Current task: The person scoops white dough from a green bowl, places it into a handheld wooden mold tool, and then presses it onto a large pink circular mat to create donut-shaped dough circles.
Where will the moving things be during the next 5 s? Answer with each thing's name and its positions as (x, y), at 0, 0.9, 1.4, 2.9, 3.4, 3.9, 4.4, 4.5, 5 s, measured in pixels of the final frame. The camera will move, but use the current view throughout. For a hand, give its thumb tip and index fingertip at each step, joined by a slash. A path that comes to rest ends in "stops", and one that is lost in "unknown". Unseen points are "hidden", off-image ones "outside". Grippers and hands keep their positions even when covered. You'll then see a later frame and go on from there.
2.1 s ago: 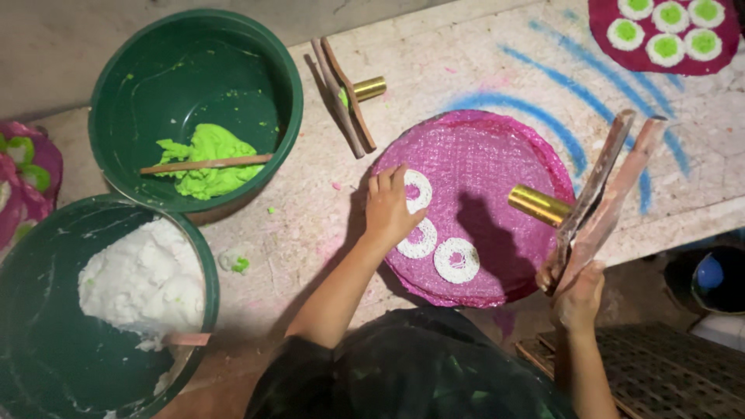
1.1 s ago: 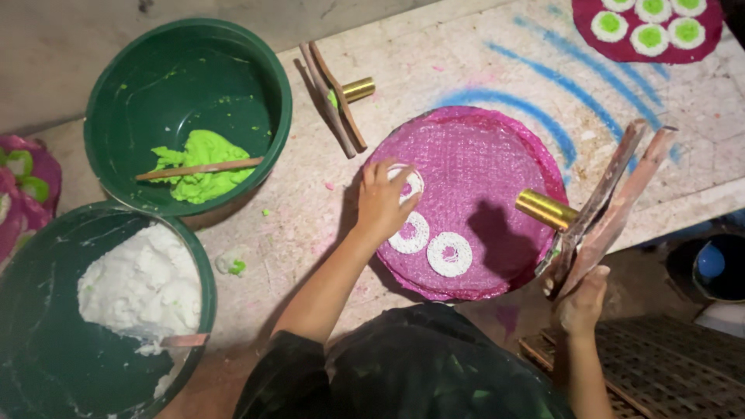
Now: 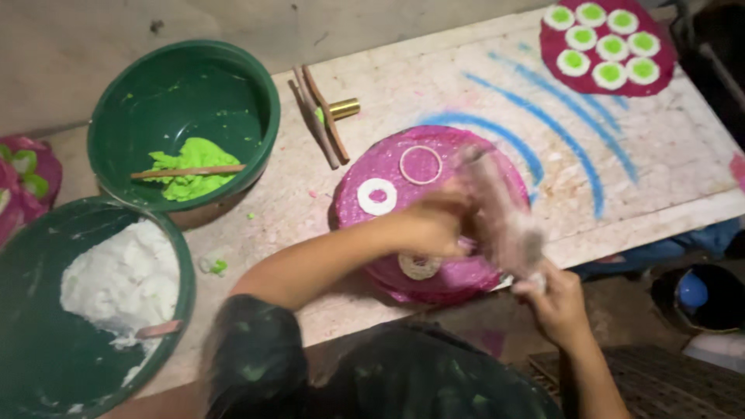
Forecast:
wooden dough press with brass nozzle: (498, 215) (73, 345) outside (34, 324) (0, 323) (1, 320) outside outside outside
reddish wooden spatula for white dough: (157, 331) (146, 318) (140, 311) (96, 261) (61, 257) (60, 258) (44, 257) (54, 246) (41, 247)
left hand: (472, 272)/(499, 204) (104, 372)/(133, 354) outside (52, 324)/(17, 292) (30, 318)/(20, 310) (23, 324)/outside outside outside outside
right hand: (515, 286)/(521, 270) (276, 278)/(264, 265) (154, 323)/(148, 312) (71, 266)/(92, 255) (41, 269)/(33, 263) (33, 268)/(21, 270) (19, 270)/(2, 267) (41, 251)/(29, 246) (30, 270)/(21, 259)

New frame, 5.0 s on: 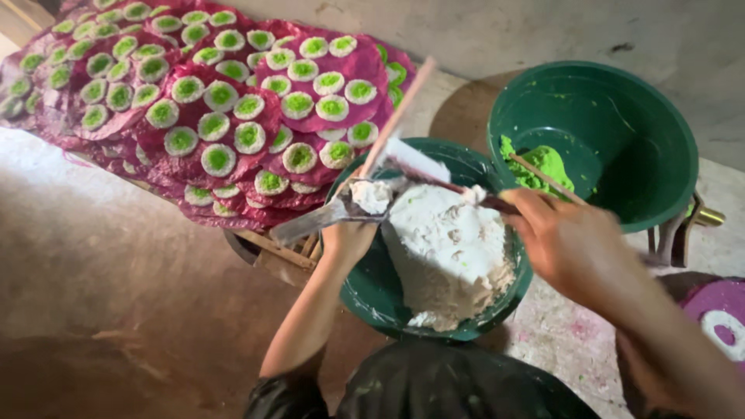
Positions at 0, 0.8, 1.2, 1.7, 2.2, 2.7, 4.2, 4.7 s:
wooden dough press with brass nozzle: (367, 196) (369, 173) (498, 259) (461, 302) (552, 293) outside outside outside
reddish wooden spatula for white dough: (495, 203) (452, 255) (485, 256) (526, 257) stops
thin pink guide ring: hidden hidden outside outside outside outside (709, 346) outside
large pink circular mat: (716, 326) (716, 326) (716, 326) (716, 326) (716, 326) outside outside outside
left hand: (385, 203)/(369, 171) (372, 191)/(352, 155) (460, 298)/(480, 269) (466, 347)/(482, 316) (546, 299)/(592, 286) (744, 294)/(712, 258) (677, 368)/(689, 367) (744, 279)/outside
right hand: (514, 229)/(502, 211) (462, 275)/(451, 249) (558, 248)/(584, 175) (485, 336)/(491, 308) (604, 411)/(572, 347) outside outside outside

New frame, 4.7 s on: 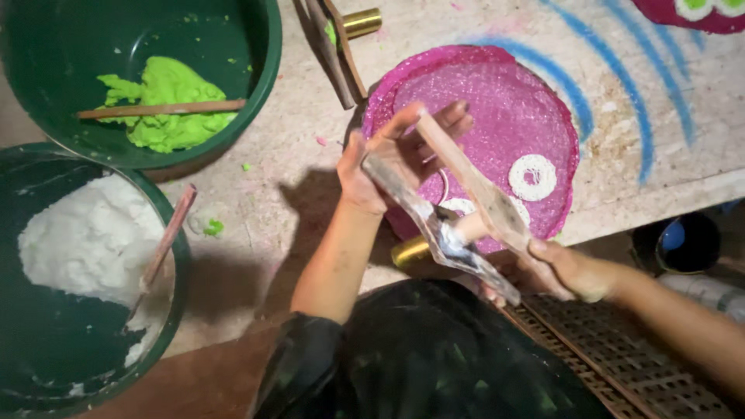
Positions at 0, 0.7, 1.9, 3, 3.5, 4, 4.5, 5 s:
wooden dough press with brass nozzle: (460, 221) (436, 175) (551, 145) (468, 142) (431, 119) (414, 102) (520, 89) (640, 172)
thin pink guide ring: (425, 186) hidden (416, 187) (418, 137) (418, 137) (418, 137) (414, 132) (452, 130)
left hand: (345, 136)/(418, 106) (326, 113)/(343, 113) (425, 173)/(410, 120) (349, 48)/(399, 49) (328, 60)/(347, 76) (310, 40)/(331, 55) (420, 87)/(413, 71) (459, 165)/(438, 89)
right hand: (532, 236)/(500, 259) (482, 183)/(493, 222) (602, 170)/(570, 205) (514, 152)/(503, 194) (467, 118)/(484, 158) (444, 106)/(453, 131) (561, 98)/(559, 142) (673, 217)/(594, 203)

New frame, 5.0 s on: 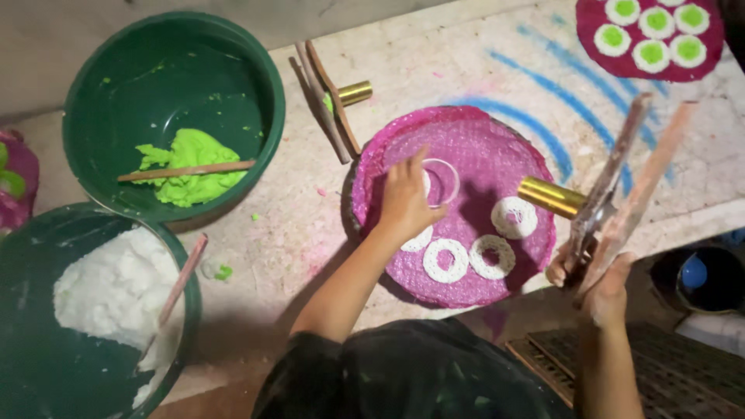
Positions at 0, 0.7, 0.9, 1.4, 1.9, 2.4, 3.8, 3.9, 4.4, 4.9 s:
wooden dough press with brass nozzle: (605, 215) (527, 216) (491, 207) (475, 203) (500, 188) (496, 200) (19, 391) (6, 397) (57, 367) outside
reddish wooden spatula for white dough: (175, 297) (175, 297) (175, 297) (175, 297) (175, 297) (175, 297) (175, 297) (175, 297) (175, 297) (156, 306)
thin pink guide ring: (435, 183) (461, 218) (461, 218) (461, 218) (461, 218) (462, 260) (273, 321) (273, 321) (273, 321) hidden
left hand: (444, 213)/(420, 149) (462, 192)/(455, 160) (420, 141)/(435, 155) (403, 158)/(411, 173) (441, 178)/(456, 177) (462, 266)/(456, 219) outside/(59, 397) outside/(46, 406) (69, 398)/(70, 364) outside
right hand: (640, 256)/(571, 245) (572, 243)/(544, 268) (532, 210)/(538, 249) (508, 208)/(519, 226) (542, 205)/(541, 221) (529, 249)/(526, 246) (1, 387)/outside (31, 384)/outside (26, 372)/outside (143, 325)/(145, 318)

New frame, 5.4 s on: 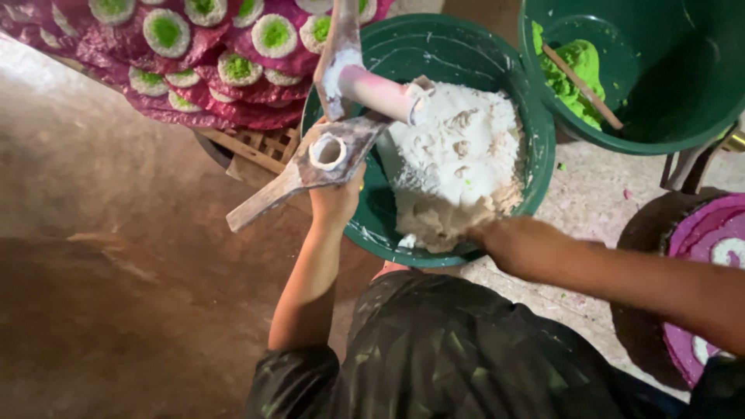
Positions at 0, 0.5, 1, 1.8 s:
wooden dough press with brass nozzle: (332, 145) (395, 173) (399, 141) (427, 147)
reddish wooden spatula for white dough: (501, 239) (557, 197) (589, 181) (563, 173)
left hand: (360, 154)/(339, 124) (426, 177)/(411, 135) (421, 170)/(422, 135) (445, 168)/(447, 114)
right hand: (488, 245)/(465, 240) (569, 206)/(549, 194) (581, 187)/(566, 172) (491, 176)/(494, 171)

